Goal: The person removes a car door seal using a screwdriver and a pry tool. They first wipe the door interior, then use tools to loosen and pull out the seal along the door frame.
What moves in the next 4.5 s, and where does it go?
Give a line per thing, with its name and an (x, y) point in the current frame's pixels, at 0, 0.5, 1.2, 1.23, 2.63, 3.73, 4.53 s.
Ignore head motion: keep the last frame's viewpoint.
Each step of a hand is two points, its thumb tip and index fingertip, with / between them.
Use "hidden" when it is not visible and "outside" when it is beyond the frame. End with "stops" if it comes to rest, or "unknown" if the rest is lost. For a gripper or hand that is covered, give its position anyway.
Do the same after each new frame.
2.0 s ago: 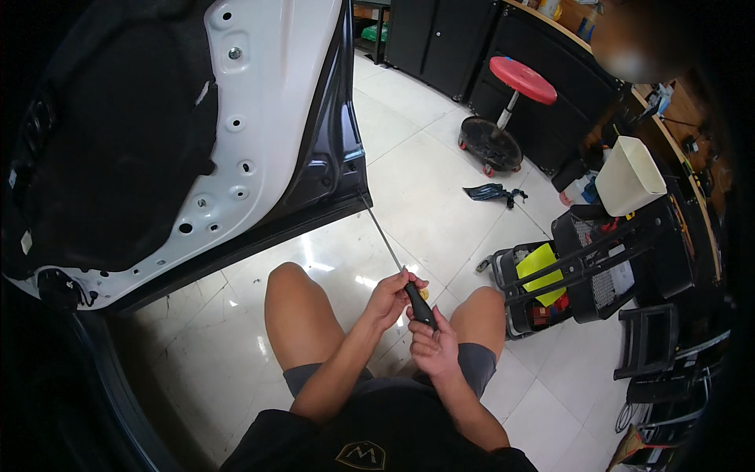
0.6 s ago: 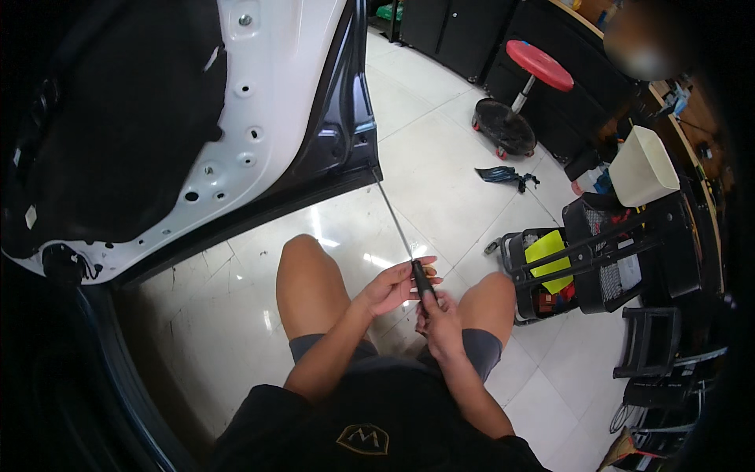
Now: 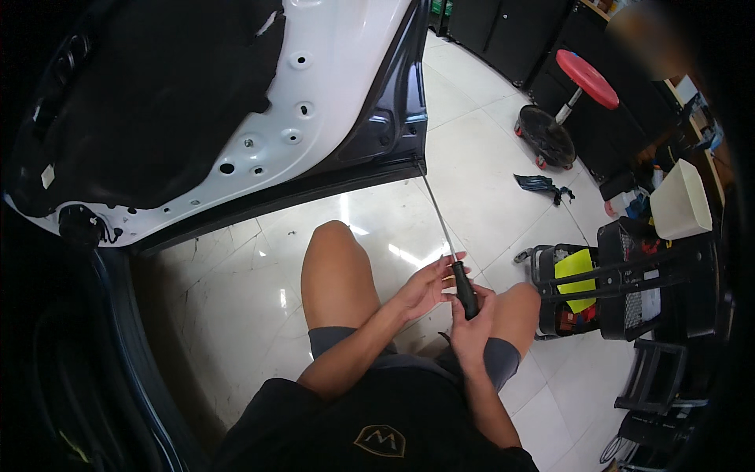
long screwdriver with black handle: (452, 249) (449, 246) (431, 245) (429, 249) (464, 256) (464, 243) (471, 244)
left hand: (448, 264)/(463, 255) (450, 257)/(460, 249) (418, 188)/(416, 193) (420, 184)/(416, 189) (410, 149)/(409, 152) (404, 129)/(414, 129) (409, 129)/(408, 128)
right hand: (466, 297)/(471, 286) (475, 290)/(471, 279) (443, 285)/(438, 279) (446, 281)/(433, 278) (466, 244)/(450, 266) (466, 225)/(456, 244) (469, 224)/(460, 243)

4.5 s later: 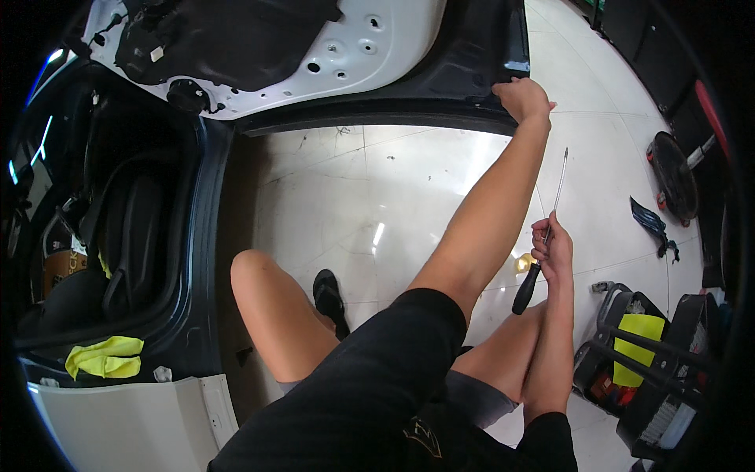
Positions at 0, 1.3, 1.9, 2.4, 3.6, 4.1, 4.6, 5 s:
long screwdriver with black handle: (547, 234) (576, 256) (578, 258) (603, 277) (326, 236) (305, 219) (308, 223) (264, 194)
left hand: (513, 81)/(516, 82) (522, 236)/(526, 243) (527, 270)/(530, 266) (490, 254)/(491, 253) (316, 123)/(318, 130) (298, 112)/(296, 119) (267, 127)/(255, 125) (254, 140)/(246, 132)
right hand: (554, 211)/(537, 227) (588, 236)/(567, 246) (589, 241)/(570, 251) (625, 263)/(606, 263) (337, 218)/(319, 228) (311, 208)/(299, 223) (313, 207)/(302, 221) (258, 178)/(258, 181)

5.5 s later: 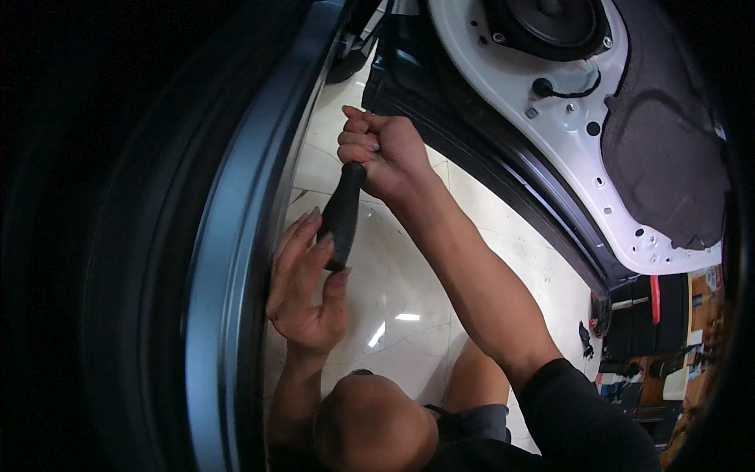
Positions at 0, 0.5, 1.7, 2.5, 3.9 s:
long screwdriver with black handle: (356, 165) (349, 171) (354, 175) (338, 146) (350, 144)
left hand: (347, 270)/(325, 236) (333, 261)/(317, 237) (344, 269)/(326, 245) (318, 229)/(293, 195) (341, 197)/(322, 206)
right hand: (360, 122)/(349, 110) (355, 132)/(341, 116) (359, 130)/(343, 120) (351, 111)/(347, 104) (356, 107)/(347, 106)

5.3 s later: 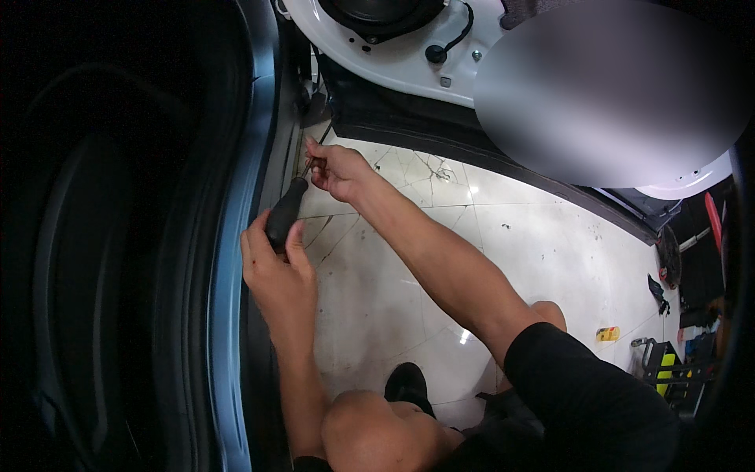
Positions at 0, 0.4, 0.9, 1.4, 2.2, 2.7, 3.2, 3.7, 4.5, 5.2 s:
long screwdriver with black handle: (303, 177) (295, 183) (291, 194) (285, 198) (300, 184) (301, 179) (309, 179) (364, 202) (516, 327) (508, 350)
small dark fastener: hidden hidden hidden hidden hidden hidden hidden hidden (388, 170) (610, 327)
left hand: (296, 225)/(273, 214) (274, 205)/(279, 237) (290, 204)/(285, 231) (285, 209)/(285, 238) (303, 231)/(274, 221) (295, 212)/(270, 201) (313, 217)/(278, 207) (311, 169)/(310, 175) (389, 160)/(395, 164) (609, 329)/(609, 322)
right hand: (309, 144)/(306, 152) (482, 113)/(451, 87) unknown

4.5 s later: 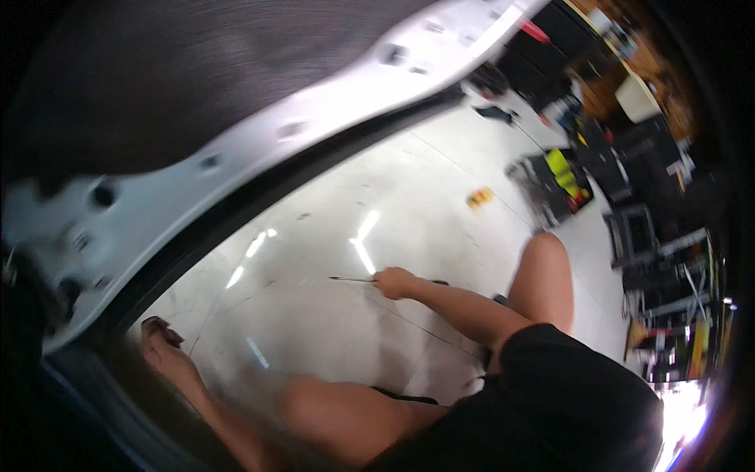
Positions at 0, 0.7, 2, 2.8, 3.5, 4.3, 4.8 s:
long screwdriver with black handle: (389, 281) (402, 297) (402, 282) stops
small dark fastener: (164, 330) (473, 193) hidden hidden hidden hidden hidden
left hand: (155, 324)/(161, 314) (473, 196)/(468, 191) (230, 220)/(242, 169) (234, 234)/(225, 182) (232, 226)/(230, 172) (225, 226)/(219, 180) (232, 228)/(222, 189)
right hand: (373, 288)/(376, 287) (379, 300)/(371, 296) (386, 282)/(382, 274) (400, 205)/(395, 214) (462, 61)/(467, 70) (457, 63)/(449, 73) (455, 67)/(457, 71)

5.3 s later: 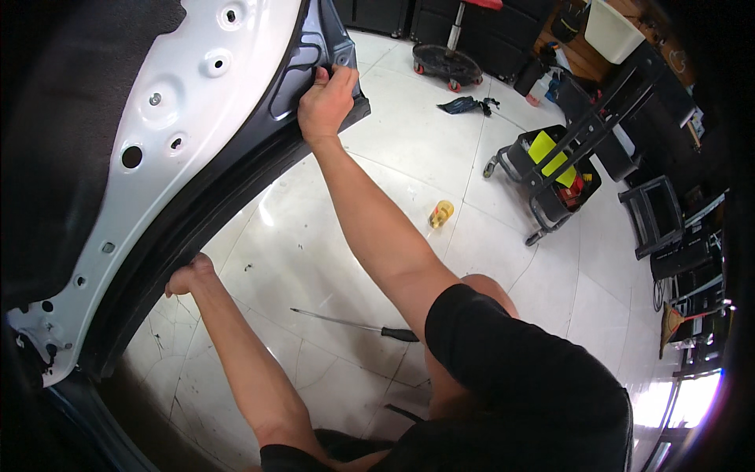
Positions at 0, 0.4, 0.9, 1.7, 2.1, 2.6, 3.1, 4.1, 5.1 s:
small black rubber plug: hidden (351, 78) (450, 199) hidden hidden hidden hidden hidden hidden
left hand: (162, 291)/(156, 250) (158, 283)/(155, 247) (157, 292)/(152, 254) (167, 288)/(160, 244) (172, 284)/(175, 244) (175, 283)/(177, 246) (178, 279)/(178, 246) (193, 210)/(196, 220) (188, 206)/(196, 211)
right hand: (321, 70)/(332, 68) (363, 70)/(353, 71) (447, 202)/(451, 200) (258, 194)/(270, 186) (206, 218)/(200, 204) (207, 227)/(195, 211) (196, 215)/(192, 209) (201, 201)/(197, 208) (198, 200)/(197, 206)

